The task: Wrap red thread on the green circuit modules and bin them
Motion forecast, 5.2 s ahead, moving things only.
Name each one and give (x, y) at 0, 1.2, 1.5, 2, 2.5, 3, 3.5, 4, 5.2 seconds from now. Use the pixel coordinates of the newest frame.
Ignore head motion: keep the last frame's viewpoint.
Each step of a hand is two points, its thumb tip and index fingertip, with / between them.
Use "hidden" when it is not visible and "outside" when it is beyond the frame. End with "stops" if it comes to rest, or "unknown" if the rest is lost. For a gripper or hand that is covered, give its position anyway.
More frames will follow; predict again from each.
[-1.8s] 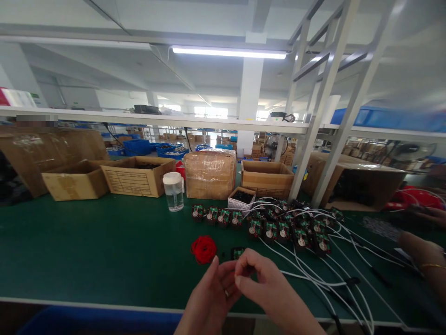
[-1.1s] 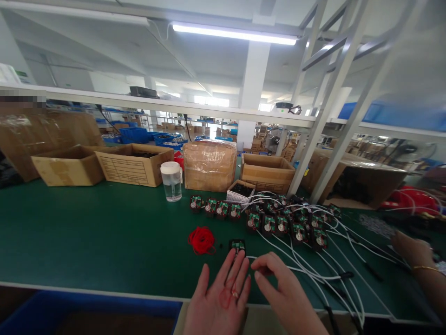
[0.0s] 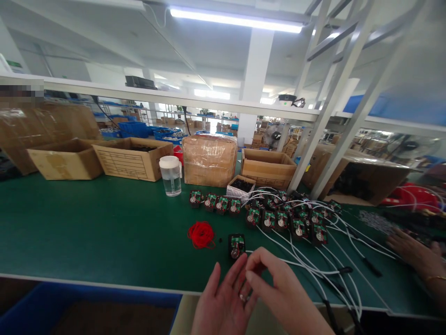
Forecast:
strand of red thread: (236, 303) (225, 312) (232, 317) (232, 314) (241, 285) (240, 253) (239, 245) (237, 242) (235, 236)
left hand: (223, 263)/(246, 257) (215, 263)/(240, 251) (217, 264)/(243, 253) (217, 265)/(241, 254) (234, 282)/(237, 273) (234, 256)/(237, 254) (233, 247)/(235, 246) (230, 241)/(231, 242) (228, 238)/(230, 241)
right hand: (251, 275)/(249, 279) (245, 309)/(239, 308) (252, 283)/(250, 288) (246, 294)/(245, 297) (253, 284)/(250, 289) (251, 254)/(250, 257) (246, 243)/(247, 246) (245, 240)/(246, 244) (242, 234)/(243, 236)

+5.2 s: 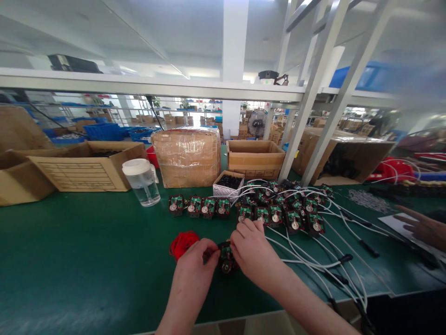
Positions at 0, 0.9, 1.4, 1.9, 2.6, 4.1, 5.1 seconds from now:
left hand: (216, 252)/(218, 255) (221, 245)/(224, 247) (221, 245)/(222, 245) (223, 245)/(222, 245) (223, 244)/(223, 246) (220, 257)/(217, 251) (219, 249)/(218, 245)

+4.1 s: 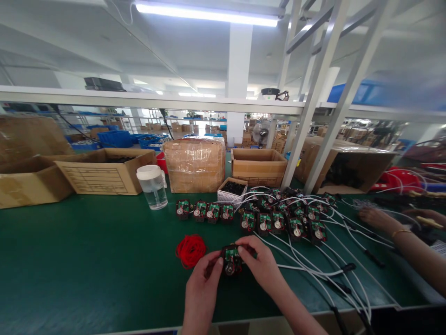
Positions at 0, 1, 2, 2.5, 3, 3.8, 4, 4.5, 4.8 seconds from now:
strand of red thread: (229, 250) (230, 248) (231, 269) (231, 272) (231, 271) (232, 273) (232, 272) (236, 271) (236, 271)
left hand: (224, 258)/(222, 254) (223, 251)/(222, 248) (224, 271)/(225, 255) (229, 275)/(229, 260) (228, 276)/(228, 262) stops
right hand: (242, 249)/(236, 246) (240, 246)/(235, 247) (246, 274)/(236, 243) (241, 277)/(236, 244) (243, 275)/(236, 245) (241, 279)/(237, 247) (240, 276)/(238, 246) (243, 272)/(238, 248) (244, 271)/(238, 248)

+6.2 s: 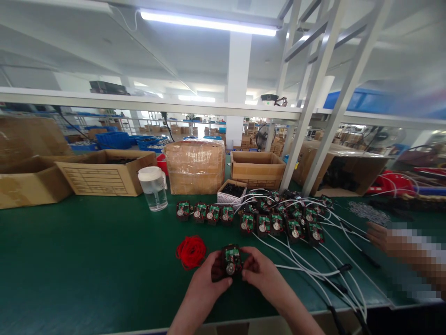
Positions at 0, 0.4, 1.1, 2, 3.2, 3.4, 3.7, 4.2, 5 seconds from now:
small black part: hidden hidden hidden hidden hidden hidden (235, 182) (234, 194) (245, 261)
left hand: (231, 281)/(228, 255) (227, 280)/(229, 255) (226, 276)/(229, 255) (224, 248)/(226, 242) unknown
right hand: (244, 276)/(238, 254) (240, 275)/(236, 251) (241, 263)/(237, 250) (235, 244)/(232, 241) (223, 192)/(225, 188) (227, 190)/(228, 186) (232, 188)/(234, 185) (233, 194)/(232, 195) (251, 261)/(248, 257)

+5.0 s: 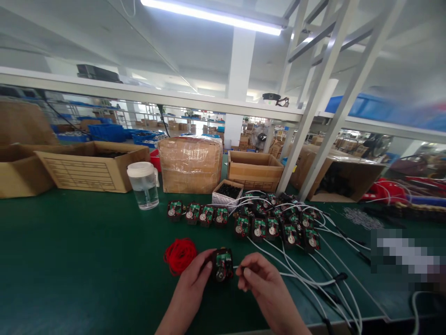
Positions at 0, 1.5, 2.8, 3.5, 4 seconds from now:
right hand: (244, 271)/(242, 265) (233, 269)/(229, 270) (230, 270)/(228, 274) (233, 273)/(228, 271) (234, 270)/(230, 277)

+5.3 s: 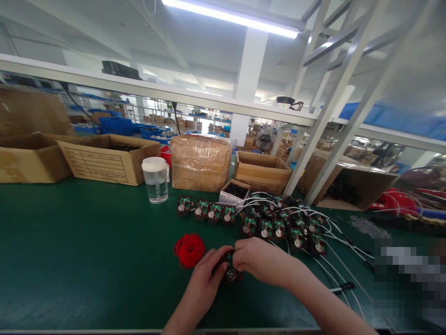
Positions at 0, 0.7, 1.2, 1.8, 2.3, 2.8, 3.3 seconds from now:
green circuit module with white cable: (232, 266) (233, 266) (233, 266) (234, 266) (235, 266) (230, 248) (236, 229)
left hand: (226, 263)/(233, 249) (225, 263)/(233, 248) (226, 264)/(233, 248) (226, 263)/(233, 248) (226, 263)/(232, 248) (221, 246)/(222, 234) (229, 227)/(231, 218)
right hand: (240, 266)/(241, 278) (240, 269)/(238, 273) (241, 267)/(240, 274) (246, 267)/(237, 271) (252, 258)/(246, 258) (273, 267)/(269, 264) (280, 269)/(274, 268)

